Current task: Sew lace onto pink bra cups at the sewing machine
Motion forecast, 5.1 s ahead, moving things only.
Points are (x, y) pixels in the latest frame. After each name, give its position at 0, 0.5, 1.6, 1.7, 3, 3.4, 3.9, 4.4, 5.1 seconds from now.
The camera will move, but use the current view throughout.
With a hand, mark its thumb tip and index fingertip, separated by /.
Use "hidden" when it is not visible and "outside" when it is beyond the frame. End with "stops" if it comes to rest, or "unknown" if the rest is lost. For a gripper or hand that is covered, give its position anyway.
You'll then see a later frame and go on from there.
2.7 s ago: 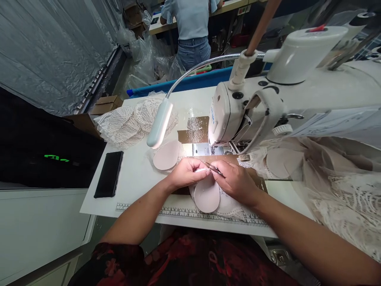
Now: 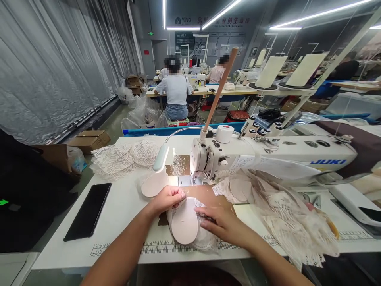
pink bra cup with lace: (186, 222) (184, 220) (181, 219) (181, 219) (190, 213) (188, 212) (184, 203) (183, 202) (182, 200)
dark metal thread snips: (206, 217) (202, 200) (185, 198) (181, 197) (231, 197) stops
left hand: (187, 194)/(181, 202) (185, 192)/(178, 198) (179, 184)/(178, 185) (179, 184)/(178, 186) (194, 191)/(195, 190) (194, 197)/(194, 185) (191, 192)/(195, 188) (192, 198)/(196, 189) (191, 195)/(195, 192)
right hand: (202, 222)/(194, 213) (200, 204)/(196, 197) (179, 201)/(179, 199) (177, 200)/(176, 200) (200, 199)/(199, 198) (199, 194)/(196, 192) (202, 196)/(197, 196) (203, 193)/(195, 190) (203, 197)/(195, 194)

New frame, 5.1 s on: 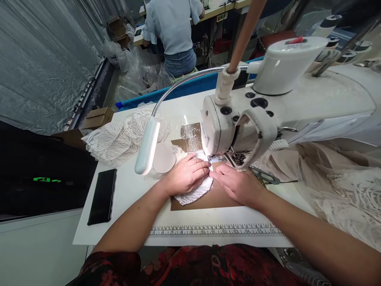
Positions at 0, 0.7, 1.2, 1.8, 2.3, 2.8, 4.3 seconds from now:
pink bra cup with lace: (194, 183) (194, 184) (192, 178) (195, 179) (196, 176) (195, 170) (214, 221)
dark metal thread snips: (264, 176) (264, 176) (264, 176) (264, 176) (264, 176) (264, 176) (231, 182)
left hand: (205, 178)/(211, 173) (203, 179)/(208, 172) (201, 179)/(209, 170) (201, 176)/(210, 167) (201, 175)/(210, 166) (202, 169)/(207, 159) (216, 198)/(211, 196)
right hand: (222, 178)/(211, 174) (220, 174)/(209, 169) (215, 180)/(208, 177) (221, 172)/(211, 166) (222, 173)/(211, 168) (221, 173)/(209, 165) (218, 192)/(216, 181)

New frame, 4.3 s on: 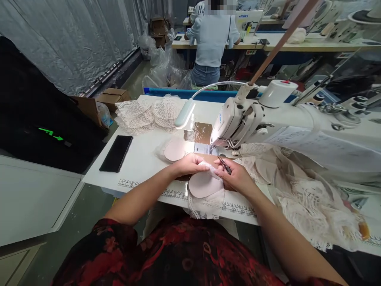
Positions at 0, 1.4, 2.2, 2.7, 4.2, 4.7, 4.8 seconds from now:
pink bra cup with lace: (205, 188) (207, 182) (220, 187) stops
pink bra cup with lace: (174, 149) (174, 149) (189, 169) (191, 179) (190, 186) stops
dark metal thread snips: (225, 165) (223, 160) (211, 158) (209, 157) (206, 161) (205, 157) (206, 161)
left hand: (213, 168)/(208, 172) (212, 169)/(206, 173) (190, 151)/(187, 154) (202, 164)/(202, 156) (202, 166)/(199, 168) (203, 165)/(199, 168) (198, 167)/(199, 168)
right hand: (214, 169)/(214, 165) (216, 161)/(212, 160) (204, 162)/(202, 155) (202, 160)/(200, 161) (203, 163)/(201, 163) (201, 160)/(200, 157) (200, 163)/(199, 160)

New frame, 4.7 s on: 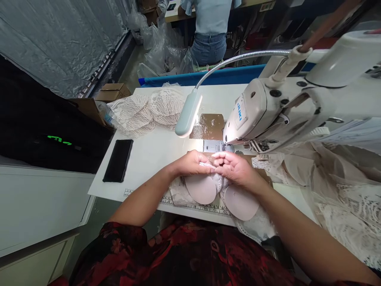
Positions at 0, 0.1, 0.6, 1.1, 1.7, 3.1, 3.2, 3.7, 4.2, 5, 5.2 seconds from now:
pink bra cup with lace: (242, 202) (242, 202) (242, 202) (242, 202) (242, 202) (242, 202) (242, 202) (242, 202) (242, 202) (243, 211) (241, 212)
pink bra cup with lace: (202, 188) (203, 190) (195, 182) (199, 184) (200, 187) stops
dark metal thread snips: (218, 162) (220, 167) (218, 165) (223, 157) (213, 166) (221, 165) (218, 162) (213, 164) (231, 162) (264, 186) (267, 199)
left hand: (216, 173)/(212, 174) (210, 175)/(211, 173) (203, 165)/(205, 155) (211, 166)/(207, 167) (215, 172)/(208, 171) (208, 170)/(202, 170) (209, 168)/(206, 168) (213, 168)/(211, 169) (213, 169)/(208, 169) (205, 168)/(203, 162) (199, 182)/(197, 179)
right hand: (214, 166)/(211, 160) (212, 170)/(210, 164) (210, 168)/(209, 166) (222, 159)/(214, 155) (213, 169)/(210, 167) (213, 167)/(212, 166) (215, 165)/(212, 162) (215, 168)/(212, 166) (225, 167)/(222, 163) (245, 194)/(249, 182) (252, 198)/(256, 198)

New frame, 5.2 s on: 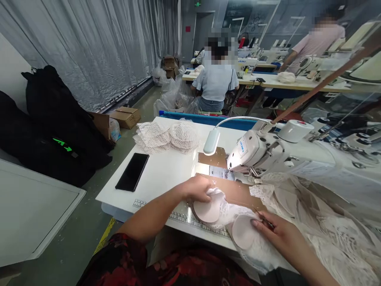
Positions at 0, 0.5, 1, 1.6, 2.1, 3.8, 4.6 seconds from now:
pink bra cup with lace: (245, 233) (184, 134) (185, 132) hidden hidden hidden hidden
pink bra cup with lace: (208, 207) (162, 128) (163, 128) hidden hidden hidden hidden
dark metal thread snips: (266, 222) (242, 199) (222, 180) (326, 235) (298, 256) hidden hidden
bunch of lace and mesh bra cups: (321, 222) (321, 222) (321, 222) (321, 222) (311, 230) (170, 186) (174, 180)
left hand: (208, 200)/(206, 196) (156, 127)/(161, 123) (177, 145)/(173, 136) (352, 240)/(320, 225) (343, 242)/(313, 220) (167, 195)/(160, 181) (200, 248)/(195, 251)
right hand: (254, 219)/(256, 222) (196, 157)/(190, 143) (226, 187)/(213, 177) (337, 247)/(337, 228) (298, 262)/(289, 245) unknown

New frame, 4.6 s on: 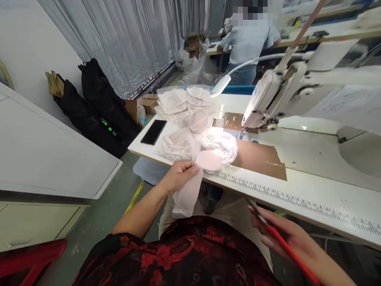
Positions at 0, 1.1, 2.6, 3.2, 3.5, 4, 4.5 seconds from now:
red and yellow scissors: (280, 240) (216, 213) (245, 230) (232, 221) (233, 221) (248, 231) (251, 236)
bra cup with lace and mesh overhang: (208, 161) (206, 177) (189, 205) (196, 210) (197, 209) (203, 221) outside
left hand: (201, 167)/(198, 175) (192, 196)/(191, 199) (202, 196)/(206, 200) (208, 200)/(212, 204) (209, 200)/(213, 204) (203, 241)/(217, 236) outside
right hand: (262, 232)/(251, 210) (205, 213)/(197, 196) (231, 226)/(223, 210) (220, 222)/(216, 206) (221, 217)/(219, 213) (237, 225)/(235, 224) (237, 231)/(243, 230)

